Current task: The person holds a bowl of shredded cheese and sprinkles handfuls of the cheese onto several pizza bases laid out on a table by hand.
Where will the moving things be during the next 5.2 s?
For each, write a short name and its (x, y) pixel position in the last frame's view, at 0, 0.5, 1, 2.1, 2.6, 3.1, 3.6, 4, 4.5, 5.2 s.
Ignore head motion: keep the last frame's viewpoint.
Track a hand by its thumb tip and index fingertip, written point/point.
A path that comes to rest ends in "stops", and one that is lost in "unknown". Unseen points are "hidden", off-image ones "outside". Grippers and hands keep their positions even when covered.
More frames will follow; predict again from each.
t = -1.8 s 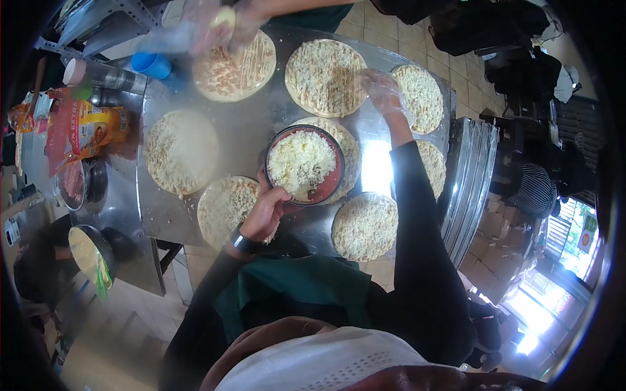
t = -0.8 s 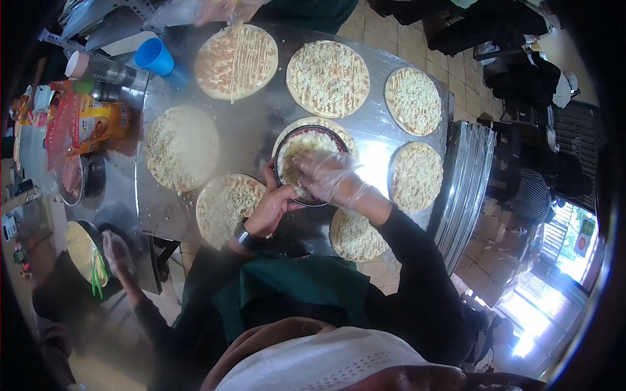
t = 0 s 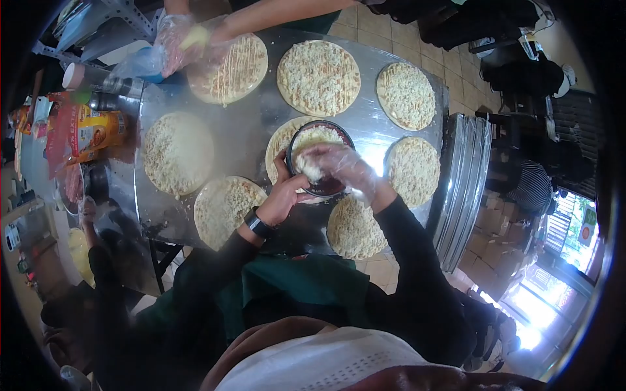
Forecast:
red and black bowl of shredded cheese: (321, 158) (318, 148) (306, 160) (291, 171) (286, 175) (287, 176) (292, 171) (309, 175) (310, 168) (296, 177)
left hand: (305, 182)/(293, 152) (300, 175)/(288, 148) (287, 190)/(274, 159) (273, 202)/(257, 173) (269, 205)/(262, 180) (270, 208)/(258, 181) (276, 202)/(270, 176) (295, 204)/(280, 170) (296, 196)/(280, 163) (279, 206)/(267, 178)
right hand: (312, 162)/(304, 157) (350, 93)/(347, 86) (338, 60)/(337, 56) (324, 44)/(321, 42) (306, 81)/(302, 79) (322, 87)/(318, 85) (310, 172)/(305, 164) (302, 210)/(296, 196) (300, 197)/(296, 187) (330, 79)/(332, 73)

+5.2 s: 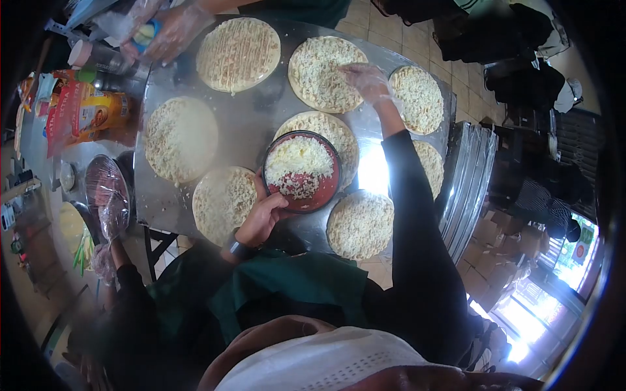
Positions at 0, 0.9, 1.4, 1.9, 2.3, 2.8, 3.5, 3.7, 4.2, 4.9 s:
red and black bowl of shredded cheese: (302, 171) (243, 231) (237, 267) (254, 265) (235, 273) (216, 269) (208, 164) (194, 153) (181, 173) (182, 173)
left hand: (283, 200)/(272, 170) (227, 262)/(209, 217) (218, 284)/(215, 240) (230, 280)/(235, 243) (215, 289)/(228, 253) (191, 282)/(196, 244) (185, 186)/(187, 156) (172, 176)/(177, 151) (159, 197)/(173, 187) (160, 195)/(173, 183)
right hand: (342, 76)/(345, 70) (231, 255)/(219, 227) (242, 279)/(239, 244) (256, 281)/(250, 251) (246, 278)/(239, 249) (208, 290)/(213, 262) (217, 126)/(216, 117) (251, 50)/(249, 46) (229, 27)/(232, 22) (221, 80)/(221, 73)

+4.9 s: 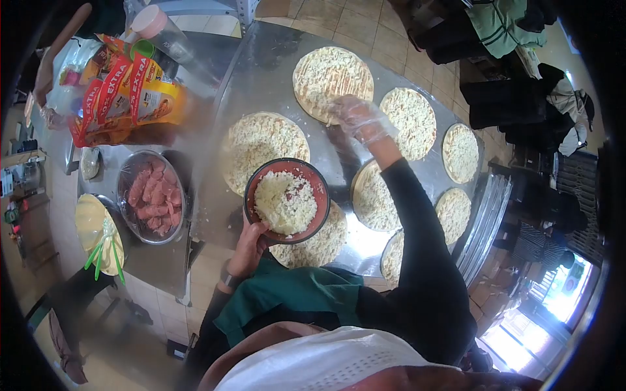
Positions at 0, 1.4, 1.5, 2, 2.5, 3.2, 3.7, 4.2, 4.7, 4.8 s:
red and black bowl of shredded cheese: (287, 200) (343, 177) (340, 173) (330, 185) (330, 188) (342, 177) (350, 173) (349, 162) (331, 185) (327, 186)
left hand: (262, 221)/(267, 207) (324, 197)/(313, 168) (321, 194)/(310, 165) (310, 209)/(297, 177) (309, 208)/(299, 181) (326, 200)/(310, 166) (333, 196)/(316, 163) (331, 183)/(317, 155) (312, 211)/(299, 181) (307, 210)/(295, 182)
right hand: (336, 115)/(331, 106) (346, 184)/(340, 170) (353, 159)/(347, 150) (369, 89)/(368, 81) (368, 75)/(367, 69) (336, 194)/(336, 172) (341, 193)/(344, 176) (372, 127)/(367, 120) (346, 66)/(342, 64) (342, 64)/(338, 64)

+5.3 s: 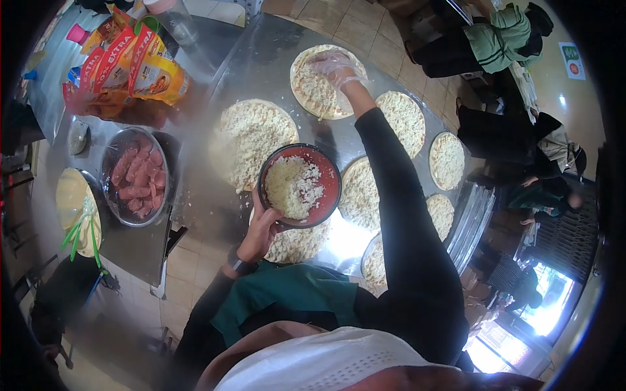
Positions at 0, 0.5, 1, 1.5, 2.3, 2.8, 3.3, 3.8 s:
red and black bowl of shredded cheese: (299, 186) (292, 187) (320, 172) (312, 180) (269, 270) (263, 335) (242, 358) (164, 371)
left hand: (278, 212)/(271, 184) (271, 214)/(261, 182) (301, 195)/(289, 166) (292, 205)/(282, 175) (245, 285)/(254, 269) (246, 348)/(251, 329) (236, 369)/(226, 350) (170, 381)/(158, 366)
right hand: (312, 68)/(310, 65) (334, 108)/(335, 98) (310, 199)/(313, 185) (343, 73)/(344, 70) (282, 299)/(281, 278) (261, 357)/(253, 344) (253, 368)/(242, 361) (180, 374)/(169, 366)

